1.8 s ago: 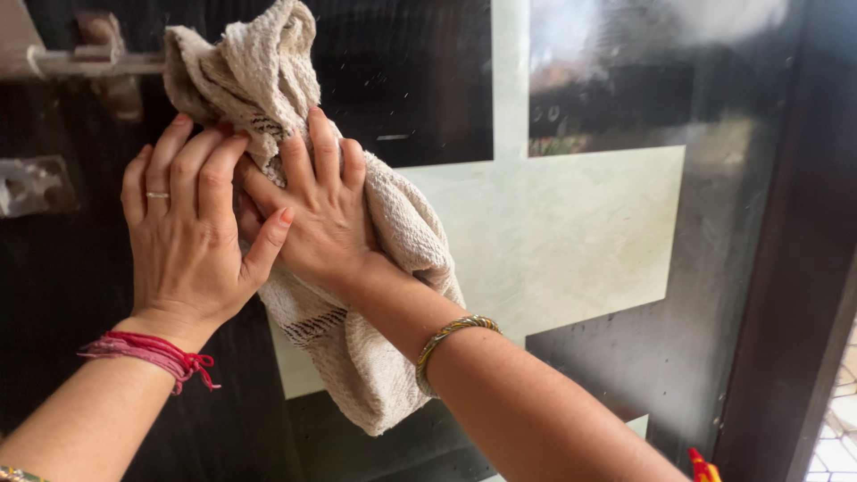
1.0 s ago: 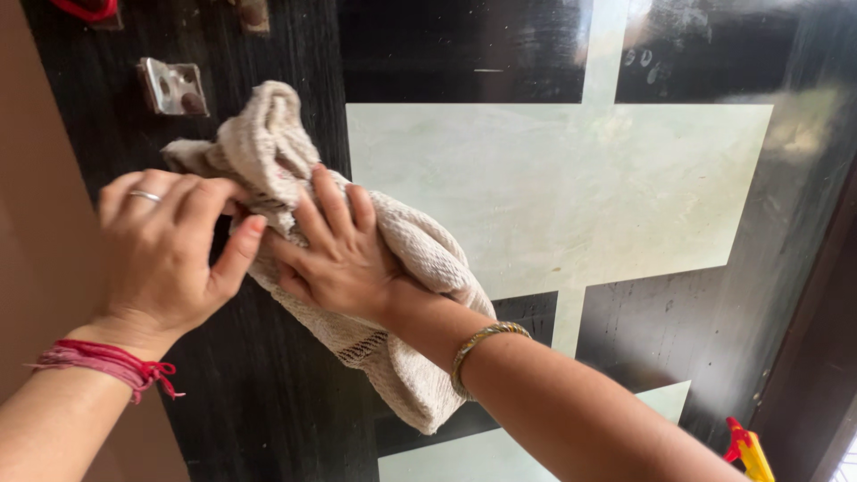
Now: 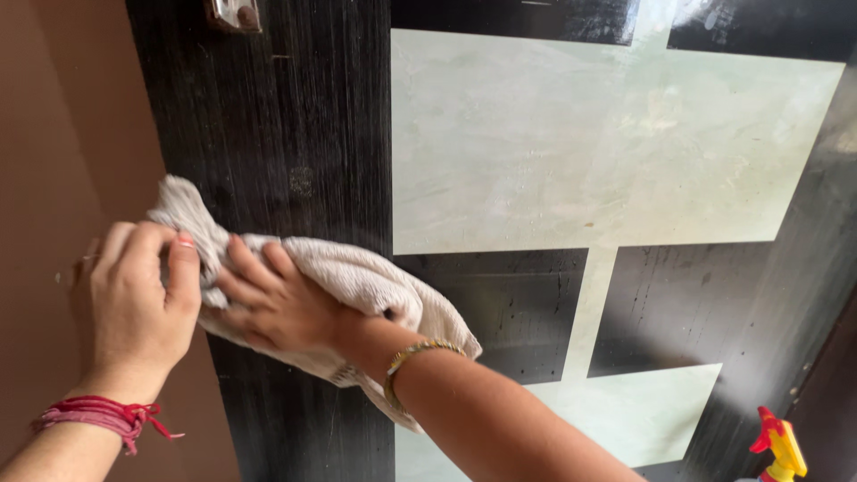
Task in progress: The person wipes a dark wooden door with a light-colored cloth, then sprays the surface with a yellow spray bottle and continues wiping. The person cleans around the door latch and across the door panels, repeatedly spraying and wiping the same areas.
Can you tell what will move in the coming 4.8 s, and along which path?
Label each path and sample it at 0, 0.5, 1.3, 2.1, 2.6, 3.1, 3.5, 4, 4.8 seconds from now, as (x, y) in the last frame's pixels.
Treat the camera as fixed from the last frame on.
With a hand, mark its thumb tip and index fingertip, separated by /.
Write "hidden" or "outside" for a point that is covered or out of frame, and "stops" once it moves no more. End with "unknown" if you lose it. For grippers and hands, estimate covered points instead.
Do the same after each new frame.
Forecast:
beige woven cloth: (321, 301) (384, 302) (404, 215) (444, 273) (600, 203) (665, 255) (545, 287) (369, 280) (440, 303)
left hand: (187, 239)/(175, 257) (273, 241)/(264, 263) (316, 204)/(271, 141) (370, 257)/(330, 232) (579, 217)/(560, 160) (600, 246)/(593, 191) (501, 210)/(474, 163) (341, 224)/(291, 176) (419, 266)/(372, 217)
right hand: (235, 336)/(217, 303) (341, 346)/(297, 326) (349, 200)/(352, 160) (398, 295)/(374, 256) (566, 199)/(564, 170) (632, 222)/(668, 179) (504, 264)/(515, 227) (317, 280)/(320, 239) (391, 328)/(375, 292)

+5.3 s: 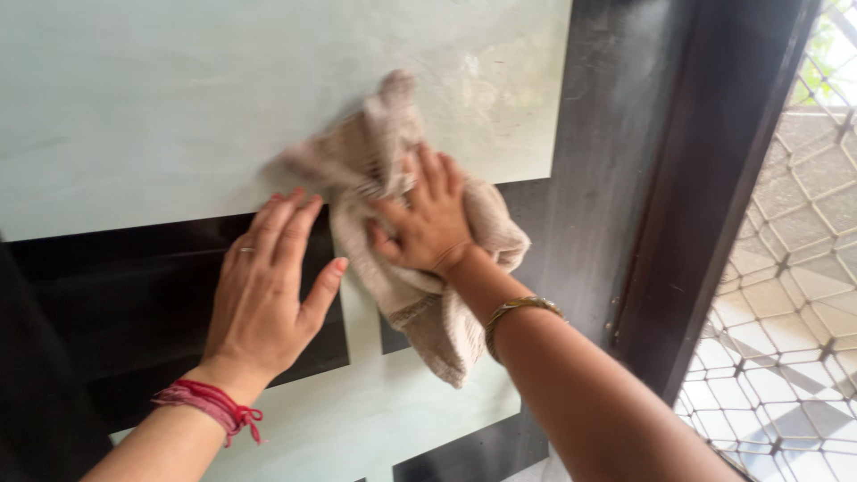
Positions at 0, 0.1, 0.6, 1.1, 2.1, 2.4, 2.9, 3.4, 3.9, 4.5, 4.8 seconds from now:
beige woven cloth: (418, 228) (465, 224) (472, 318) (414, 283) (601, 232) (625, 232) (621, 229) (607, 234) (612, 237) (537, 318) (459, 331)
clear spray bottle with yellow and red trigger head: (559, 427) (559, 427) (559, 427) (559, 427) (559, 427) (559, 427) (559, 427) (667, 459) (650, 457) (443, 395) (403, 378)
left hand: (343, 264)/(312, 200) (375, 266)/(355, 205) (448, 270)/(433, 219) (457, 234)/(420, 176) (580, 338)/(562, 289) (632, 385)/(600, 358) (659, 415)/(598, 346) (607, 431)/(580, 379) (583, 425)/(578, 387) (448, 372)/(428, 336) (416, 347)/(397, 314)
right hand: (376, 226)/(369, 192) (426, 211)/(424, 171) (442, 290)/(465, 248) (365, 280)/(358, 227) (572, 209)/(595, 163) (594, 204)/(639, 162) (593, 194)/(638, 153) (580, 197)/(623, 157) (593, 207)/(633, 165) (508, 294)/(552, 251) (428, 360)/(431, 332)

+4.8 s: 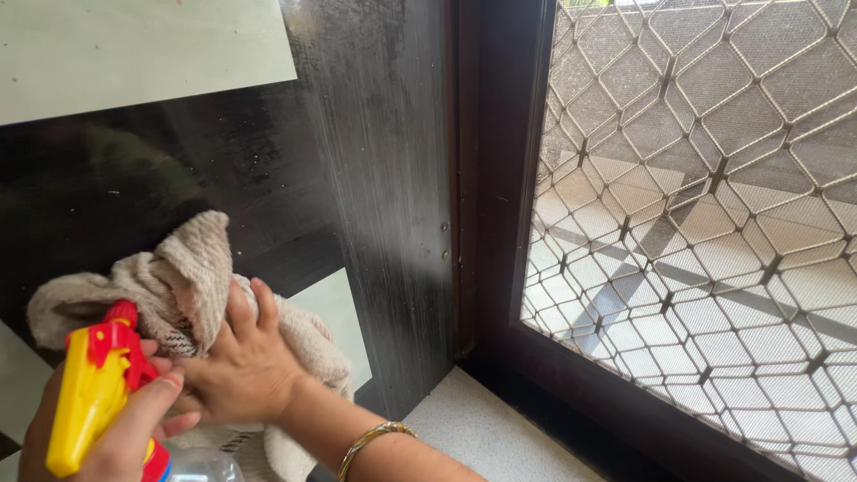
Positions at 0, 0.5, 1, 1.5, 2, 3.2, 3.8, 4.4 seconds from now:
beige woven cloth: (214, 341) (332, 279) (392, 363) (349, 334) (144, 393) (301, 325) outside outside
clear spray bottle with yellow and red trigger head: (131, 435) (144, 421) (183, 437) (148, 455) (32, 450) outside outside outside
left hand: (168, 377)/(135, 340) (198, 401)/(167, 368) (233, 412)/(204, 375) (197, 413)/(173, 375) (113, 409)/(89, 364) outside outside outside
right hand: (164, 398)/(165, 358) (305, 242)/(326, 184) (416, 293)/(450, 277) (341, 270)/(378, 240) (113, 465)/(73, 407) (296, 252)/(339, 223) outside outside

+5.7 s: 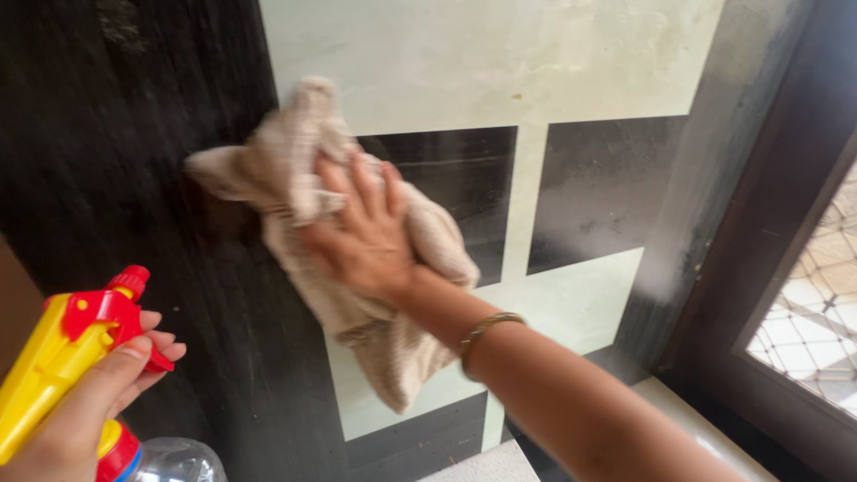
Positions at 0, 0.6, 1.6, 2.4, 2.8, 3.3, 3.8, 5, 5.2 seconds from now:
beige woven cloth: (355, 241) (258, 338) (168, 270) (295, 429) (174, 281) (214, 404) (286, 481) (242, 460) (250, 466)
clear spray bottle with yellow and red trigger head: (104, 422) (41, 455) outside outside outside outside outside outside outside
left hand: (132, 344)/(145, 320) (74, 362)/(83, 333) outside outside/(11, 433) outside outside outside/(35, 460) outside/(17, 468) outside/(37, 462)
right hand: (309, 245)/(306, 233) (197, 368)/(153, 355) (100, 297)/(84, 268) (247, 477)/outside (110, 323)/(60, 291) (154, 433)/(105, 429) outside outside outside

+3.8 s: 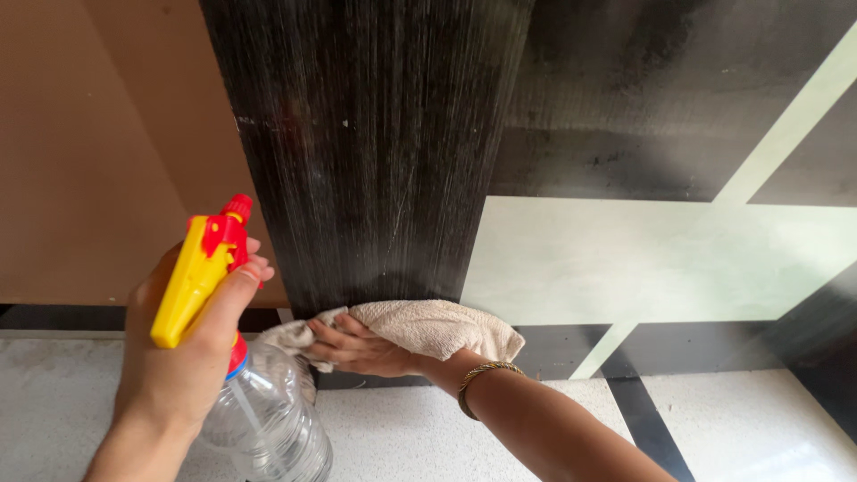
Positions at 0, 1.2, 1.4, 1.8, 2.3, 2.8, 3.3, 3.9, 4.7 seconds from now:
beige woven cloth: (395, 337) (365, 308) (368, 315) (440, 275) (725, 251) (549, 275) (410, 284) (645, 274) (637, 282)
clear spray bottle with yellow and red trigger head: (234, 359) (219, 367) (233, 363) (292, 349) (350, 347) (349, 351) (332, 338) (498, 343) (565, 327)
left hand: (245, 268)/(246, 250) (236, 275)/(231, 252) (247, 274)/(244, 253) (306, 266)/(306, 245) (369, 275)/(367, 251) (363, 297)/(360, 274) (357, 280)/(357, 257) (526, 290)/(515, 269) (592, 288)/(584, 271)
right hand: (342, 352)/(306, 349) (313, 316)/(276, 311) (318, 330)/(284, 332) (383, 287)/(354, 267) (701, 217)/(745, 177) (516, 236)/(568, 203) (362, 302)/(349, 278) (611, 276)/(606, 239) (598, 248)/(657, 223)

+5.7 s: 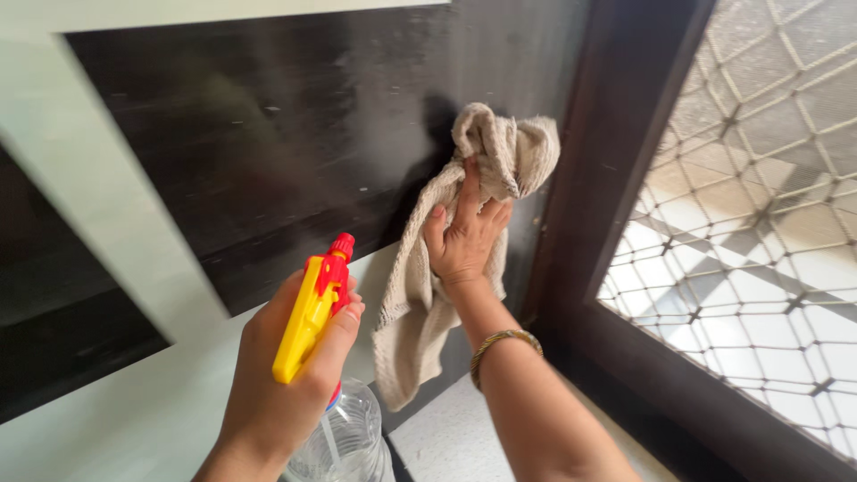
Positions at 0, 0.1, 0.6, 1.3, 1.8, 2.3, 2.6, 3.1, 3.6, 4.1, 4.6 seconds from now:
beige woven cloth: (453, 248) (463, 256) (465, 331) (455, 353) (442, 293) (407, 294) (464, 271) (498, 278) (466, 224) (548, 240) (515, 337)
clear spray bottle with yellow and red trigger head: (328, 382) (355, 374) (400, 360) (408, 382) (359, 371) (353, 361) (368, 362) (360, 367) (308, 318) (390, 335) (449, 361)
left hand: (352, 308)/(350, 289) (379, 303)/(374, 281) (421, 312)/(404, 285) (424, 319)/(411, 326) (382, 323)/(375, 307) (371, 324)/(366, 309) (383, 324)/(376, 303) (376, 320)/(369, 303) (339, 320)/(337, 305) (407, 322)/(401, 297) (464, 336)/(462, 320)
right hand: (436, 208)/(473, 161) (456, 216)/(496, 179) (506, 286)/(497, 299) (494, 309)/(453, 309) (420, 260)/(458, 233) (377, 313)/(383, 304) (434, 259)/(455, 216) (510, 218)/(547, 202) (411, 214)/(454, 158) (530, 194)/(576, 166) (555, 284)/(555, 282)

